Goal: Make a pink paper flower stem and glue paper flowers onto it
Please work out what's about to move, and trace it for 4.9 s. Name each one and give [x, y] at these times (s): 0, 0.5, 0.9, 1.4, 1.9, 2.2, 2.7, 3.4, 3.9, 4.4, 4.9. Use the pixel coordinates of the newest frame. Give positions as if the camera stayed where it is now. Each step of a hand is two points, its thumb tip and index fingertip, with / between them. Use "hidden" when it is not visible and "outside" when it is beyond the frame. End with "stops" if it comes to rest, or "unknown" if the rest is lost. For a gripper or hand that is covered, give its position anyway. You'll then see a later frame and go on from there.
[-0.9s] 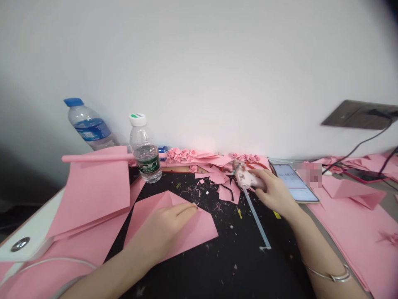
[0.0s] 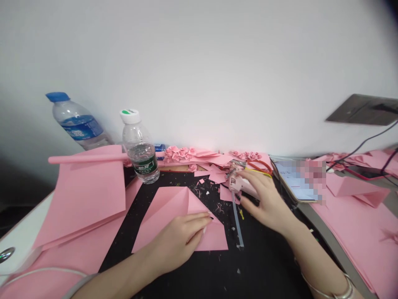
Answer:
creased pink paper sheet: [180, 218] [192, 222] [192, 223] [194, 225] [194, 224] [195, 224] [192, 209] [210, 208] [201, 254] [197, 241] [195, 246]
left hand: [201, 229]/[217, 221] [183, 213]/[198, 200] [174, 208]/[186, 187] [176, 217]/[193, 201] [176, 217]/[195, 201] [180, 215]/[194, 194] [162, 179]/[166, 178] [177, 196]/[187, 183] [187, 196]/[197, 203] [199, 205]/[198, 204] [196, 201]/[195, 198]
right hand: [242, 195]/[237, 173] [220, 216]/[203, 201] [225, 214]/[208, 200] [221, 217]/[202, 208] [223, 216]/[203, 206] [227, 215]/[206, 199] [227, 196]/[220, 191] [238, 187]/[234, 182] [225, 205]/[219, 206] [221, 202]/[218, 192] [216, 208]/[216, 211]

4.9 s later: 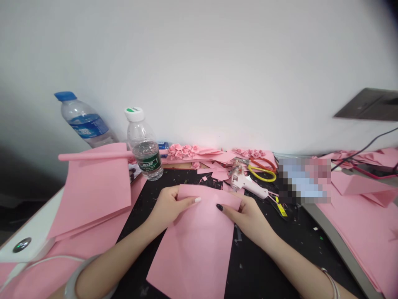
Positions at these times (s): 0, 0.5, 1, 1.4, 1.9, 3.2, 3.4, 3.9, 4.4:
creased pink paper sheet: [198, 241] [204, 238] [205, 242] [204, 238] [204, 240] [212, 233] [213, 234] [214, 235] [223, 231]
left hand: [199, 198]/[198, 195] [192, 189]/[193, 199] [199, 204]/[198, 195] [196, 195]/[192, 202] [192, 193]/[178, 204] [186, 192]/[176, 207] [187, 196]/[181, 210] [190, 199]/[183, 214] [193, 207]/[200, 210]
right hand: [219, 205]/[218, 208] [224, 201]/[219, 199] [223, 201]/[217, 193] [224, 200]/[217, 194] [224, 201]/[218, 194] [215, 196]/[213, 195] [203, 202]/[200, 204] [205, 209]/[198, 214] [206, 205]/[203, 215]

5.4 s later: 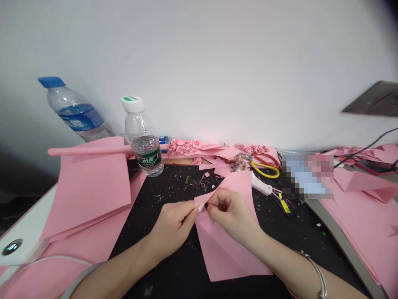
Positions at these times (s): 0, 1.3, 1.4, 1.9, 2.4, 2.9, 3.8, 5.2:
left hand: [197, 206]/[190, 225] [196, 203]/[187, 222] [197, 202]/[185, 222] [196, 201]/[187, 220] [197, 208]/[191, 225] [198, 204]/[186, 221] [196, 198]/[183, 215] [196, 206]/[196, 219]
right hand: [212, 211]/[215, 216] [210, 208]/[213, 212] [211, 208]/[212, 211] [208, 202]/[206, 210] [211, 210]/[216, 213] [211, 208]/[216, 212] [213, 210]/[217, 212] [207, 203]/[206, 213]

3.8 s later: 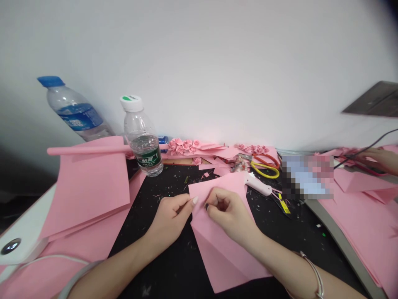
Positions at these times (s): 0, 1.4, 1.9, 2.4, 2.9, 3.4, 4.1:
creased pink paper sheet: [226, 233] [226, 229] [226, 231] [226, 232] [219, 222] [224, 230] [224, 231]
left hand: [195, 198]/[182, 215] [195, 206]/[195, 219] [195, 202]/[183, 220] [195, 198]/[184, 214] [190, 190]/[184, 208] [192, 202]/[188, 219] [192, 197]/[181, 212]
right hand: [213, 210]/[216, 212] [206, 203]/[205, 213] [208, 210]/[214, 213] [210, 213]/[215, 214] [208, 208]/[210, 213] [205, 203]/[202, 210] [209, 213]/[214, 217]

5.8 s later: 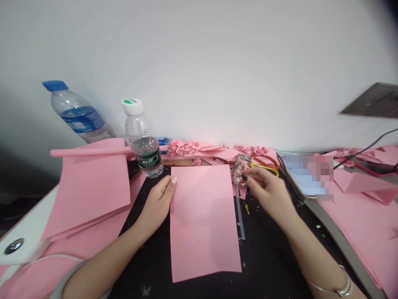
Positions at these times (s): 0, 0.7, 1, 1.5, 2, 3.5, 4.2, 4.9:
creased pink paper sheet: [204, 219] [199, 240] [201, 242] [207, 241] [204, 243] [201, 242] [193, 237] [192, 234]
left hand: [177, 179]/[171, 194] [197, 201]/[194, 195] [196, 197]/[194, 199] [193, 200]/[189, 205] [197, 201]/[196, 196] [189, 191]/[193, 180] [183, 188]/[184, 173] [181, 183]/[181, 168]

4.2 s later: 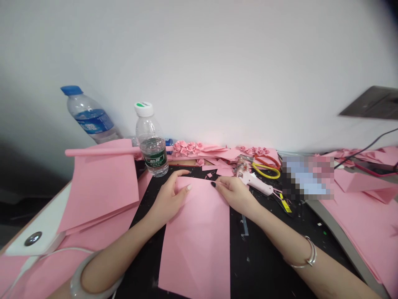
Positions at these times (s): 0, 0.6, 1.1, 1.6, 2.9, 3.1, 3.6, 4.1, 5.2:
creased pink paper sheet: [198, 233] [198, 229] [207, 226] [210, 228] [209, 225] [202, 225] [195, 228] [201, 228] [207, 237]
left hand: [188, 186]/[189, 172] [187, 181]/[186, 167] [193, 183]/[189, 171] [195, 187]/[189, 173] [189, 183]/[188, 171] [187, 182]/[189, 173] [189, 184]/[190, 178] [187, 183]/[188, 180] [187, 195]/[198, 192]
right hand: [216, 184]/[220, 193] [214, 182]/[217, 192] [223, 176]/[217, 171] [208, 191]/[203, 200] [220, 175]/[219, 179] [226, 168]/[225, 176] [218, 184]/[218, 190] [215, 181]/[217, 185] [214, 195]/[206, 188]

